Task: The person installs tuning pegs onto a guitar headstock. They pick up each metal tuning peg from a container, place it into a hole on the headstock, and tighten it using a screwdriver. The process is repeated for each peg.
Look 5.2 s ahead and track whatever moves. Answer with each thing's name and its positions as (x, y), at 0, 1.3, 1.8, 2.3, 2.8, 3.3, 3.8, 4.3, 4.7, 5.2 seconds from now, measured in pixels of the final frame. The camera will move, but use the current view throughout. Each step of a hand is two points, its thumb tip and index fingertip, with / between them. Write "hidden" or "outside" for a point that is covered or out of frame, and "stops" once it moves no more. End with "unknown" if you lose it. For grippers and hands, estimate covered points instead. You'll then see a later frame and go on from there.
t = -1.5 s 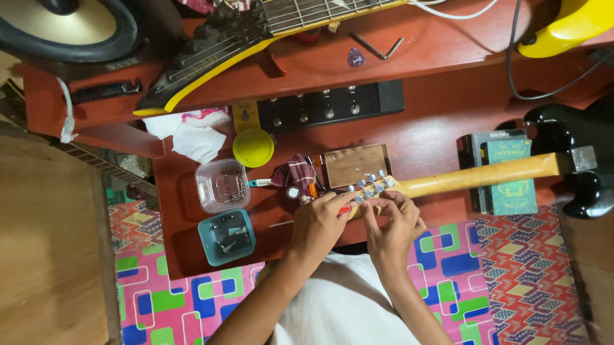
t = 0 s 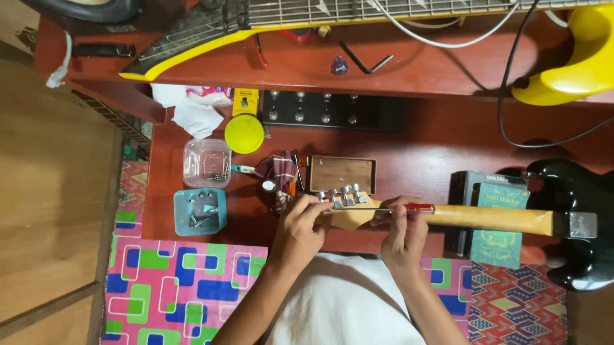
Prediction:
red-handled screwdriver: (401, 208) (387, 204) (369, 208) (366, 208) (364, 214) (363, 204) (364, 200) (360, 199) (347, 205) (362, 210)
left hand: (325, 217)/(332, 206) (324, 211)/(330, 203) (350, 210)/(349, 190) (363, 219)/(372, 217) (369, 232)/(368, 220) (364, 211)/(368, 200) (363, 208)/(372, 195) (363, 207)/(362, 197) (352, 215)/(353, 200) (362, 220)/(372, 198)
right hand: (404, 206)/(390, 205) (384, 202)/(377, 207) (353, 210)/(361, 211) (362, 224)/(358, 222) (348, 218)/(358, 209) (347, 214)/(347, 206) (354, 209)/(349, 202) (347, 206)/(360, 204) (343, 209)/(352, 206) (356, 213)/(363, 206)

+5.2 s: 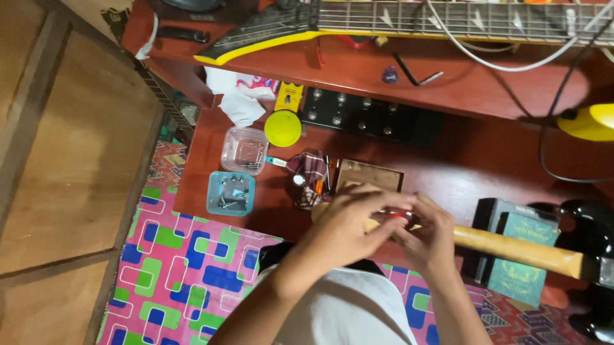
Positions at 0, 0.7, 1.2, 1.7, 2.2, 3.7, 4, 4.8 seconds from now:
red-handled screwdriver: (396, 215) (175, 178) (181, 184) (186, 184) (228, 207) (318, 194) (319, 194) (269, 211)
chrome tuning peg: hidden hidden hidden (224, 191) (253, 223) (342, 204) (340, 202) (331, 202)
left hand: (398, 222)/(412, 202) (177, 181)/(192, 169) (182, 190)/(195, 176) (195, 191)/(200, 178) (246, 214)/(249, 216) (339, 196)/(339, 190) (337, 197)/(334, 191) (277, 210)/(283, 202)
right hand: (386, 219)/(394, 213) (242, 202)/(236, 206) (254, 194)/(250, 201) (215, 197)/(224, 188) (243, 228)/(252, 214) (344, 215)/(347, 209) (339, 213)/(344, 211) (325, 230)/(322, 218)

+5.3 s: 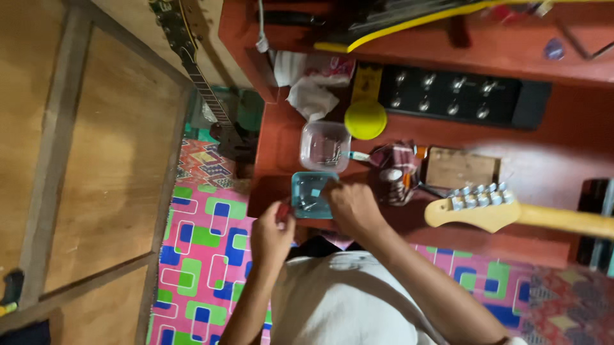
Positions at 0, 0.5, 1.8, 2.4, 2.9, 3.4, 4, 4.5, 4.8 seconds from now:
red-handled screwdriver: (282, 213) (284, 207) (285, 207) (322, 236) (472, 248) (444, 215) (440, 211) (441, 212) (445, 211)
left hand: (291, 216)/(286, 203) (287, 210)/(287, 200) (292, 207)/(291, 201) (343, 237)/(352, 233) (499, 247)/(499, 246) (455, 215)/(464, 201) (447, 210)/(462, 204) (448, 212)/(461, 204) (453, 215)/(463, 205)
right hand: (336, 202)/(334, 205) (299, 209)/(309, 207) (317, 186)/(315, 192) (355, 237)/(348, 235) (492, 245)/(481, 248) (465, 215)/(464, 210) (465, 216)/(465, 213) (467, 217)/(473, 212) (462, 209)/(463, 210)

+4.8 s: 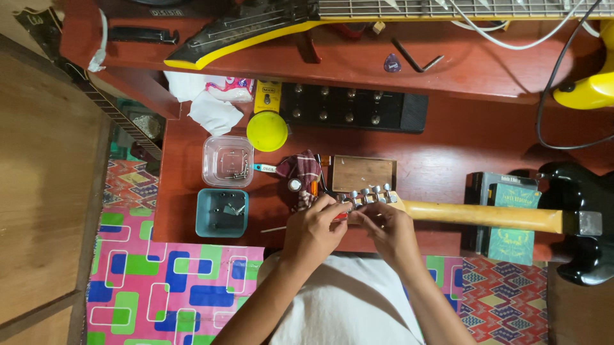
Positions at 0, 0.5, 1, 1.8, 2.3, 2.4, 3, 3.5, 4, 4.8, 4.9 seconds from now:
red-handled screwdriver: (336, 218) (346, 210) (379, 209) (420, 227) (415, 223) (413, 222) (404, 217) (393, 216) (398, 208) (412, 219) (412, 219)
chrome tuning peg: (344, 201) (343, 200) (343, 202) (345, 205) (345, 205) (344, 205) (348, 207) (355, 211) (365, 217) (372, 219) (373, 220)
left hand: (343, 221)/(351, 210) (340, 218)/(339, 224) (344, 225)/(343, 215) (351, 213)/(346, 205) (348, 217)/(350, 209) (349, 215)/(351, 209) (352, 219)/(354, 208) (408, 227)/(412, 212) (394, 221)/(402, 199) (387, 219)/(394, 213) (384, 218)/(391, 210)
right hand: (351, 214)/(354, 214) (333, 219)/(340, 210) (392, 215)/(386, 200) (429, 228)/(420, 221) (417, 222)/(413, 217) (408, 219)/(407, 212) (390, 217)/(388, 211) (393, 227)/(386, 218) (404, 230)/(415, 193) (396, 221)/(407, 206) (401, 230)/(407, 208)

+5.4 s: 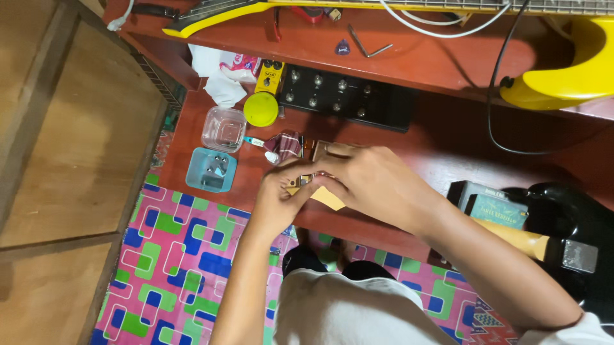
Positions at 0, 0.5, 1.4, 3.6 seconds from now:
red-handled screwdriver: (320, 175) (321, 169) (323, 167) (353, 224)
chrome tuning peg: (303, 180) (301, 175) (297, 167) (288, 184)
left hand: (323, 180)/(326, 163) (317, 188)/(322, 171) (319, 183)/(330, 179) unknown
right hand: (317, 181)/(328, 179) (311, 173)/(328, 169) (318, 185)/(330, 178) (342, 204)/(336, 203)

